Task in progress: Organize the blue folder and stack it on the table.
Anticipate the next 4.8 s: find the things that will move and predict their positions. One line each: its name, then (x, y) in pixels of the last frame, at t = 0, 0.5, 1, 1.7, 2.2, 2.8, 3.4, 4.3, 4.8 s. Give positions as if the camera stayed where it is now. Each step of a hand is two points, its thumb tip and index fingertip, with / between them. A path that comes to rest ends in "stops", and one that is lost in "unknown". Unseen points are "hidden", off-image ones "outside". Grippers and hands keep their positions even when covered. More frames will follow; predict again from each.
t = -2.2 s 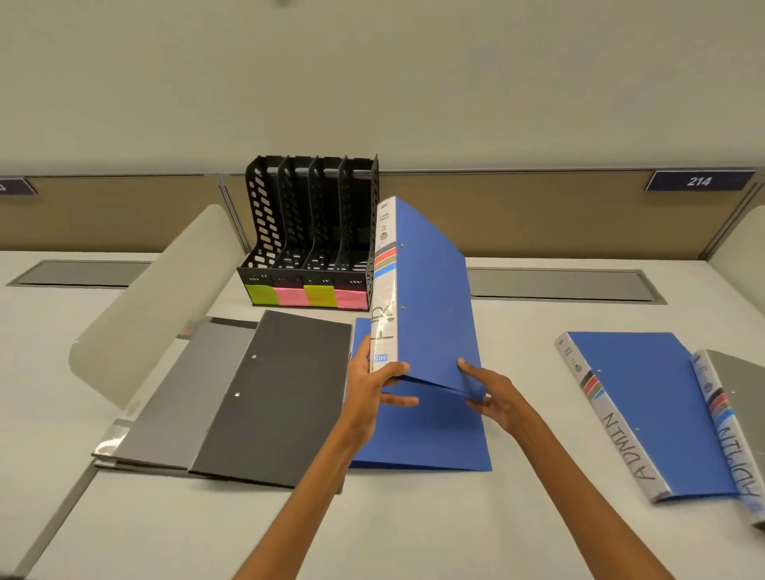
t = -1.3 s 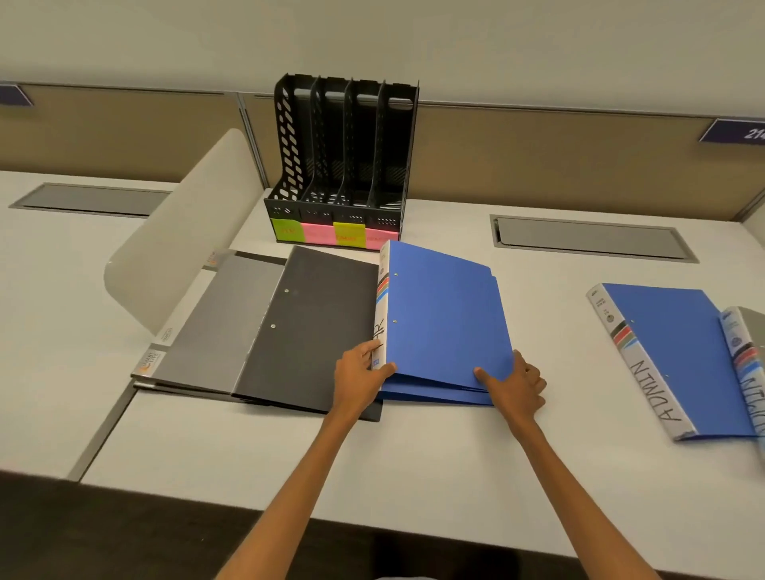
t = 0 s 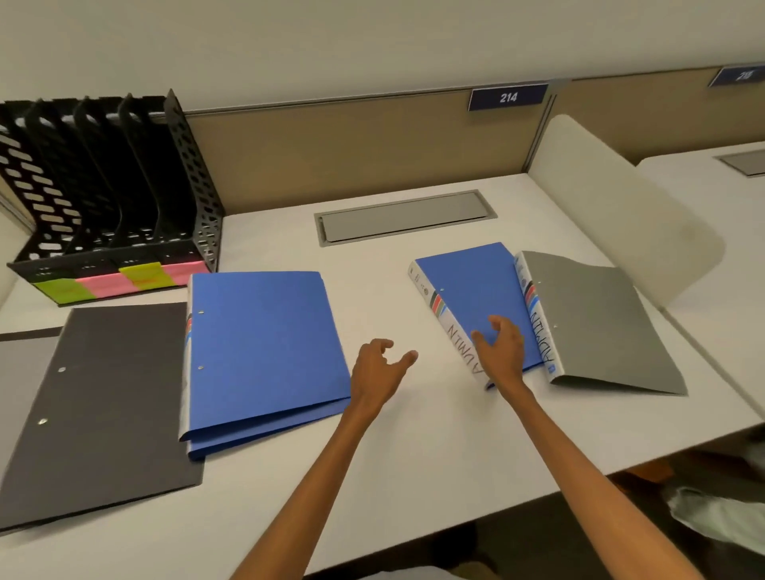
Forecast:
blue ADMIN binder: (472, 305) (478, 301) (490, 280) (504, 205) (494, 203) (482, 201) (371, 263) (353, 321) (357, 327)
left hand: (415, 351)/(393, 344) (496, 329)/(459, 336) (502, 302)/(480, 301) (539, 215)/(499, 196) unknown
right hand: (475, 333)/(490, 320) (493, 323)/(506, 310) (502, 303)/(507, 292) (516, 245)/(503, 258) unknown

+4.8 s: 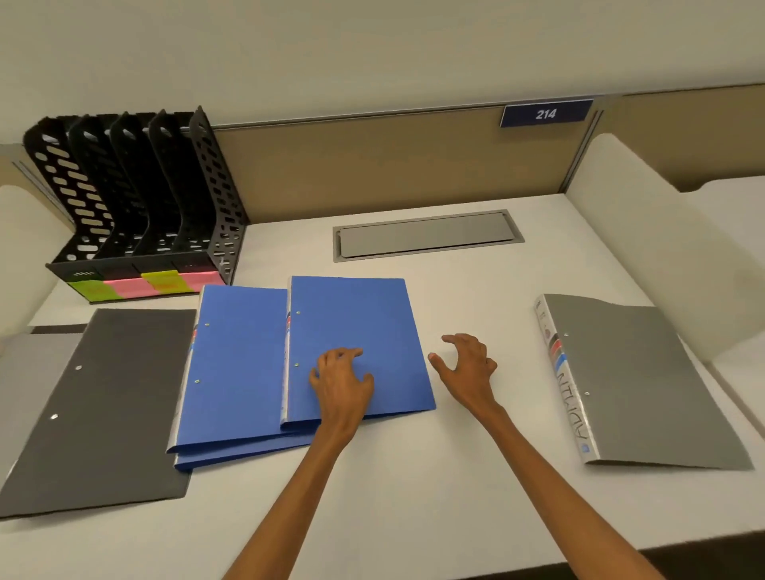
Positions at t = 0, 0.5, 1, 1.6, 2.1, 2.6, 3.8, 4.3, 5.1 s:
grey ADMIN binder: (633, 380) (633, 380) (613, 384) (576, 359) (489, 302) (435, 277) (396, 332) (407, 329) (413, 316)
left hand: (366, 374)/(360, 350) (529, 378)/(513, 369) (592, 391)/(566, 392) (570, 365)/(531, 340) (459, 273)/(473, 275) (418, 268)/(410, 244) (357, 378)/(323, 345) (354, 382)/(336, 357) (296, 421)/(281, 393)
right hand: (434, 356)/(444, 340) (585, 357)/(604, 348) (671, 393)/(710, 400) (634, 360)/(646, 382) (527, 322)/(528, 351) (450, 320)/(454, 322) (423, 341)/(449, 327) (406, 356)/(420, 341) (306, 394)/(321, 376)

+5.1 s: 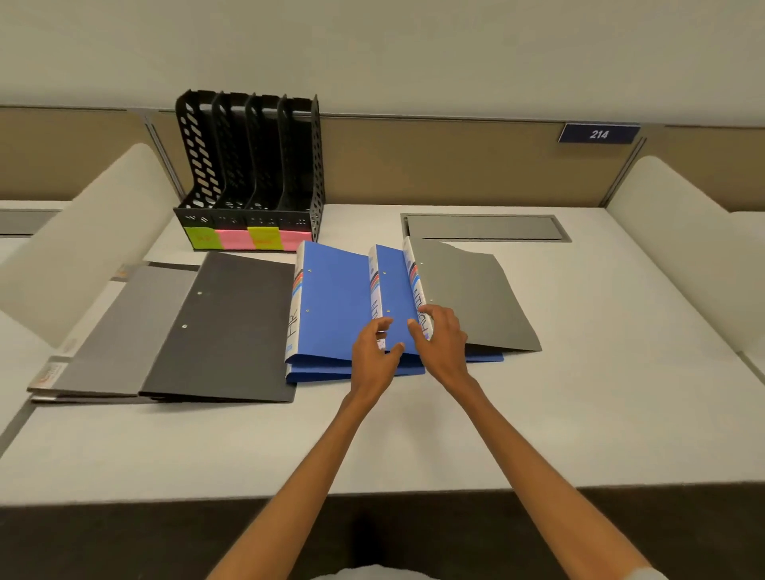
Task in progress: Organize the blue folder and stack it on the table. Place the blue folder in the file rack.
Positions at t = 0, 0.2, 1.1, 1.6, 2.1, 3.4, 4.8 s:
blue HR binder: (332, 301) (332, 301) (332, 301) (332, 301) (332, 301) (323, 289) (216, 179)
left hand: (402, 342)/(390, 319) (395, 369)/(383, 343) (203, 368)/(190, 344) (86, 377)/(52, 361) (78, 377)/(37, 385) (298, 314)/(289, 318) (186, 221)/(158, 179)
right hand: (412, 321)/(421, 311) (396, 341)/(404, 328) (218, 340)/(233, 329) (116, 355)/(133, 339) (93, 378)/(112, 349) (303, 297)/(315, 289) (223, 119)/(193, 55)

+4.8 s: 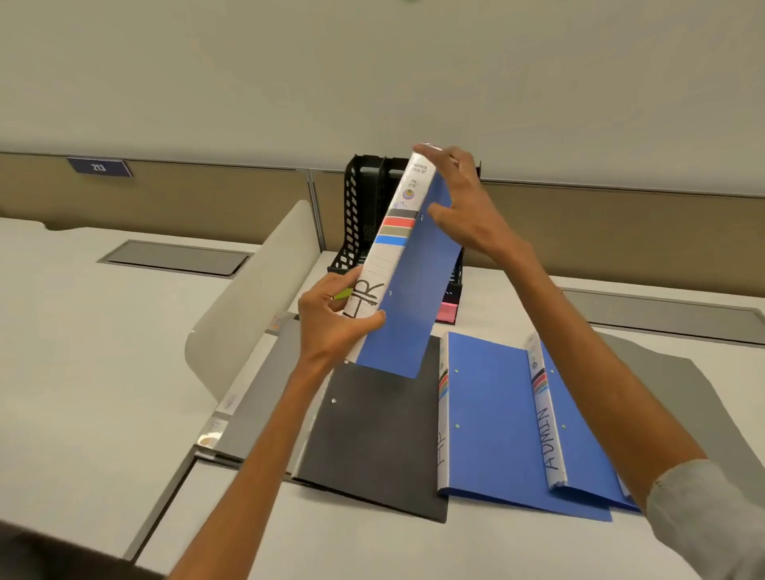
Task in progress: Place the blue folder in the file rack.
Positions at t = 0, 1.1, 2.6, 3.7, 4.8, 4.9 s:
blue HR binder: (406, 265) (359, 170) (360, 193) (360, 192) (343, 196) (341, 196)
left hand: (379, 314)/(359, 267) (401, 277)/(361, 241) (346, 263)/(331, 257) stops
right hand: (435, 212)/(421, 149) (335, 175)/(373, 165) (326, 205)/(349, 191) (324, 208)/(349, 193) (301, 138)/(307, 146) (299, 136)/(305, 149)

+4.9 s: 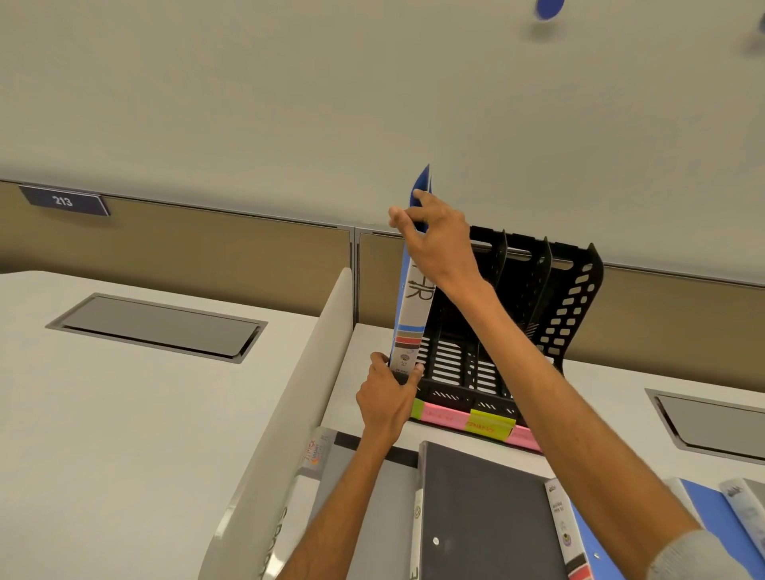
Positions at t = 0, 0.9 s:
blue HR binder: (415, 277) (412, 309)
left hand: (419, 367)/(388, 359) (428, 395)/(393, 378)
right hand: (396, 210)/(393, 224) (423, 290)/(427, 274)

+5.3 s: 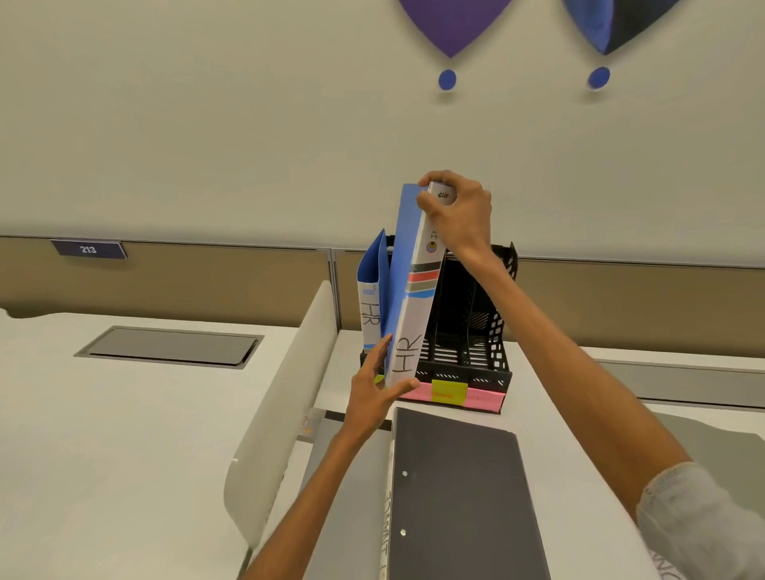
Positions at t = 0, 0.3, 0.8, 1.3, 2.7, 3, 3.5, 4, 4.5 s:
blue HR binder: (414, 285) (401, 276) (395, 286) (392, 278) (396, 272) (395, 272) (403, 270) (399, 273) (384, 276)
left hand: (419, 376)/(392, 332) (390, 367)/(380, 346) (398, 366)/(359, 342) (393, 351)/(367, 346) (400, 348)/(364, 343) (398, 346)/(363, 345) (397, 345)/(369, 342) (403, 347)/(365, 344) (396, 346)/(362, 342)
right hand: (423, 194)/(420, 187) (400, 205)/(400, 196) (385, 222)/(385, 212) (384, 226)/(388, 214) (402, 227)/(404, 220) (400, 229)/(400, 218) (419, 230)/(420, 219) (392, 227)/(393, 220) (368, 225)/(360, 230)

